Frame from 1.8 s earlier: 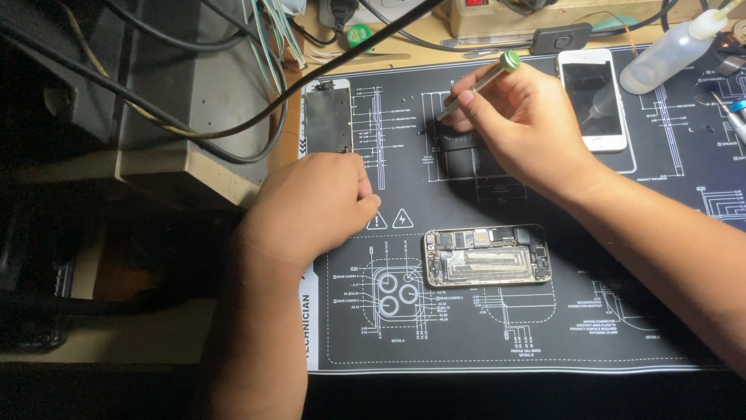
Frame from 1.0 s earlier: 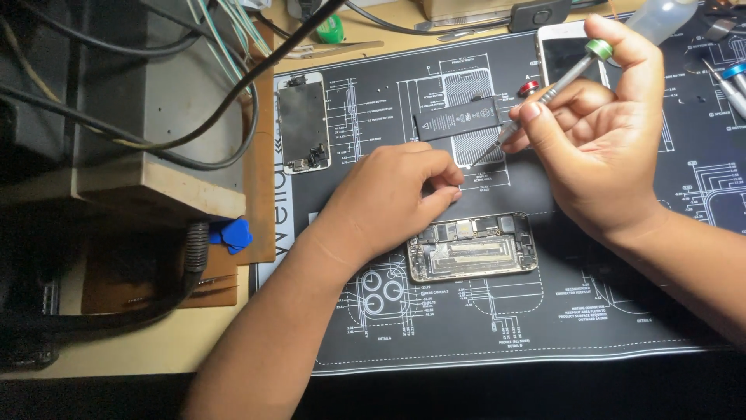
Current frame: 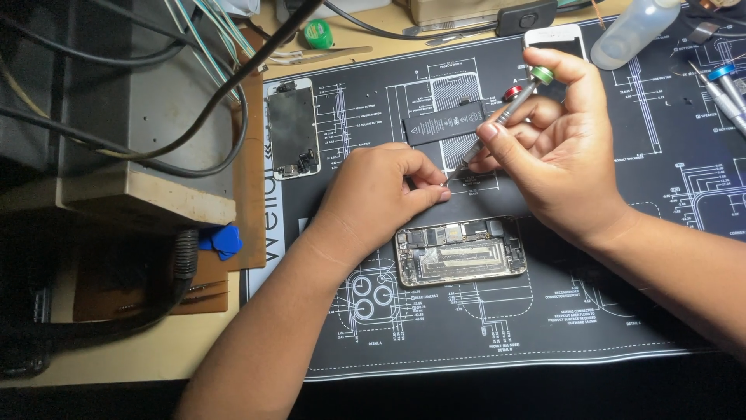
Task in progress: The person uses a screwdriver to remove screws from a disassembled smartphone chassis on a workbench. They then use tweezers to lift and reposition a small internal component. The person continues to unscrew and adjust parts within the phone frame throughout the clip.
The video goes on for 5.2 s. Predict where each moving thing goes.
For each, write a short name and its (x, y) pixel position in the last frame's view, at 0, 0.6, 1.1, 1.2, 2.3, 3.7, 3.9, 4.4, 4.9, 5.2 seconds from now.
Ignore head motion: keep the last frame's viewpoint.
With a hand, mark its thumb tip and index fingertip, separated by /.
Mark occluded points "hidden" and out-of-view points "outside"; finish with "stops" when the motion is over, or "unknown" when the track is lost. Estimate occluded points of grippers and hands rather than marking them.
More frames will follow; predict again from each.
green-capped precision screwdriver: (499, 123) (495, 124) (501, 121) (514, 120) (524, 226) (482, 229) stops
left hand: (450, 197)/(441, 187) (451, 197)/(438, 191) (448, 203)/(439, 182) (444, 204)/(435, 196) (452, 226)/(438, 223) (449, 225)/(438, 221) (436, 222)/(432, 225) (391, 224)/(381, 237) (399, 229)/(381, 233) (401, 230)/(378, 235)
right hand: (484, 133)/(527, 62) (480, 134)/(522, 64) (484, 131)/(527, 60) (495, 132)/(548, 55) (508, 236)/(558, 209) (490, 244)/(483, 220) (497, 248)/(489, 224) (479, 237)/(490, 216) (495, 236)/(492, 216) (494, 239)/(491, 219)

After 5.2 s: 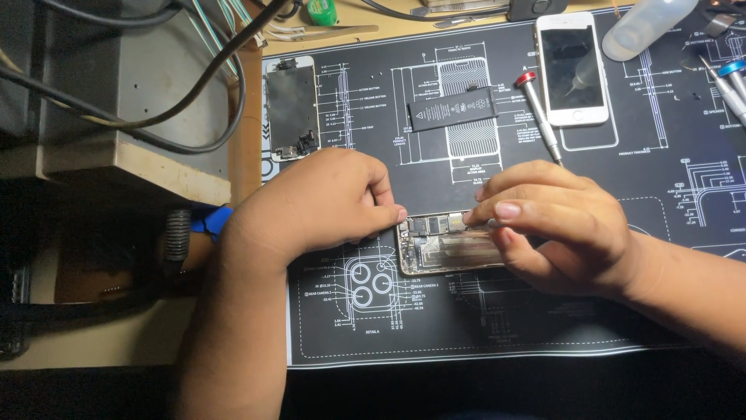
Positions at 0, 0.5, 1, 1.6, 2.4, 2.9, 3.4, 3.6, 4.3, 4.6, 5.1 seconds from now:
green-capped precision screwdriver: (494, 222) (490, 222) (522, 219) (578, 132) (562, 143) (564, 147) (573, 140) (572, 123) (451, 14) (435, 31) outside
left hand: (404, 218)/(379, 222) (404, 217)/(381, 223) (364, 223)/(360, 236) (371, 206)/(363, 216) (388, 208)/(369, 215) (385, 207)/(370, 216) (384, 209)/(370, 219) (387, 212)/(350, 229) (377, 214)/(333, 235) (378, 215)/(335, 226) (380, 214)/(337, 214)
right hand: (501, 229)/(502, 207) (493, 232)/(499, 208) (509, 232)/(554, 205) (565, 147)/(649, 89) (551, 153)/(627, 94) (551, 155)/(628, 96) (555, 157)/(686, 76) (546, 138)/(597, 65) (433, 28)/outside (424, 37)/(443, 18) outside

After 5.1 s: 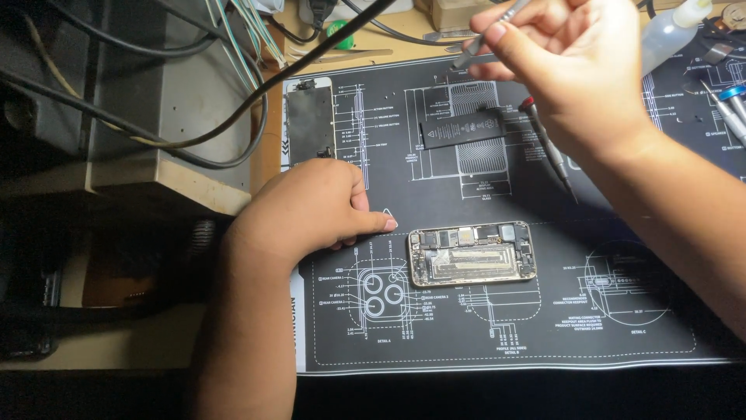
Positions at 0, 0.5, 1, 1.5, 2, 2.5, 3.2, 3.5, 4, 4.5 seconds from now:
green-capped precision screwdriver: (492, 29) (547, 115) (495, 144) (496, 140) (517, 124) (535, 110) (535, 112) stops
left hand: (392, 227)/(352, 226) (398, 217)/(396, 216) (407, 207)/(421, 210) (406, 210)/(419, 209) (406, 206)/(410, 207) (352, 126)/(360, 126) (382, 117)/(386, 117) (378, 107)/(379, 113) (395, 147)/(391, 147) (408, 213)/(396, 219)
right hand: (488, 26)/(512, 12) (527, 118)/(584, 57) (486, 148)/(511, 86) (487, 144)/(514, 84) (513, 124)/(549, 68) (532, 114)/(589, 48) (527, 113)/(592, 47) (523, 114)/(579, 53) (531, 113)/(589, 62) (523, 118)/(579, 62)

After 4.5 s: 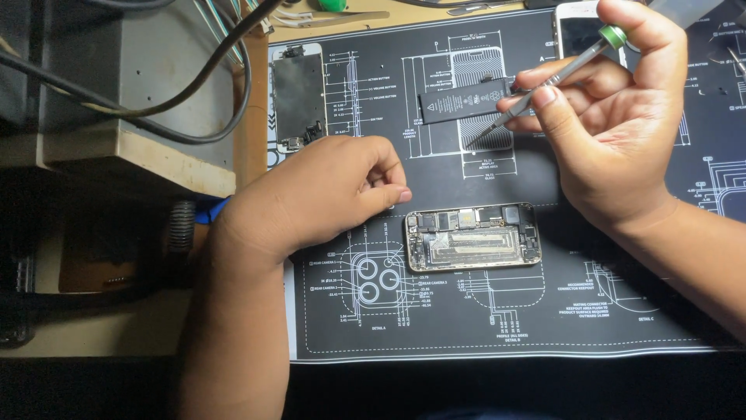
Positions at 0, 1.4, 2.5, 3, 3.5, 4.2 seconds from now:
green-capped precision screwdriver: (545, 86) (545, 92) (543, 101) (530, 111) (477, 153) (504, 131)
left hand: (406, 194)/(393, 200) (423, 215)/(433, 220) (414, 211)/(427, 214) (424, 218)/(422, 217) (413, 223)/(417, 225) (423, 214)/(410, 219)
right hand: (535, 88)/(603, 20) (531, 98)/(592, 30) (531, 107)/(587, 36) (521, 121)/(567, 46) (471, 167)/(499, 108) (500, 134)/(537, 76)

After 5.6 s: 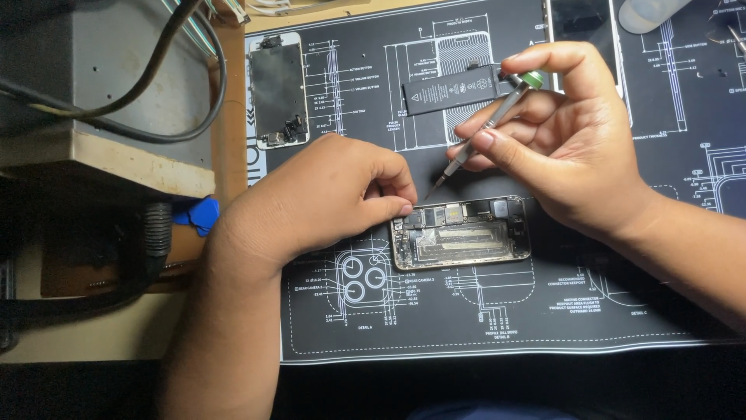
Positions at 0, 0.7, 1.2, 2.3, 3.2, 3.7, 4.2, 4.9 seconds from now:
green-capped precision screwdriver: (485, 132) (471, 153) (462, 156) (515, 135) (663, 129) stops
black tweezers: hidden hidden hidden hidden outside hidden hidden (466, 121)
left hand: (399, 206)/(409, 211) (396, 198)/(406, 206) (397, 200)/(402, 208) (407, 197)/(401, 208) (386, 190)/(384, 206) (368, 180)/(361, 202) (365, 181)/(360, 197) (361, 184)/(361, 197)
right hand: (479, 140)/(512, 77) (460, 168)/(493, 106) (453, 174)/(486, 113) (503, 154)/(547, 55) outside unknown

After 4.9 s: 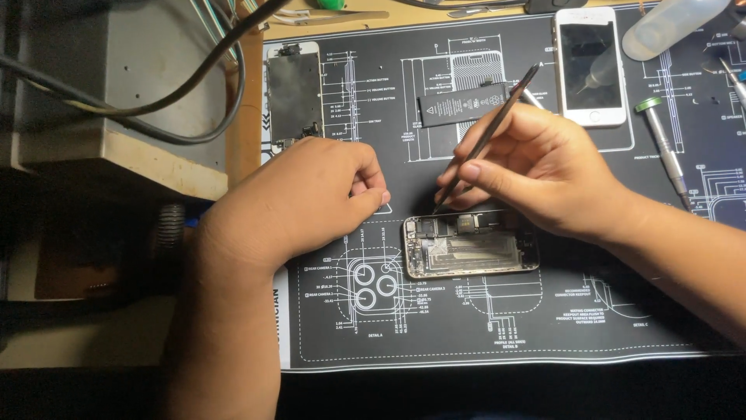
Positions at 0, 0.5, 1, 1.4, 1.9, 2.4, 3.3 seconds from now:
black tweezers: (486, 136) (470, 160) (475, 174) (476, 168) (462, 151) (467, 155) (592, 93)
right hand: (469, 176)/(461, 160) (454, 196)/(445, 181) (454, 209)/(444, 195) (456, 202)/(448, 191) (445, 188)/(444, 177) (450, 193)/(446, 180) (541, 126)/(534, 101)

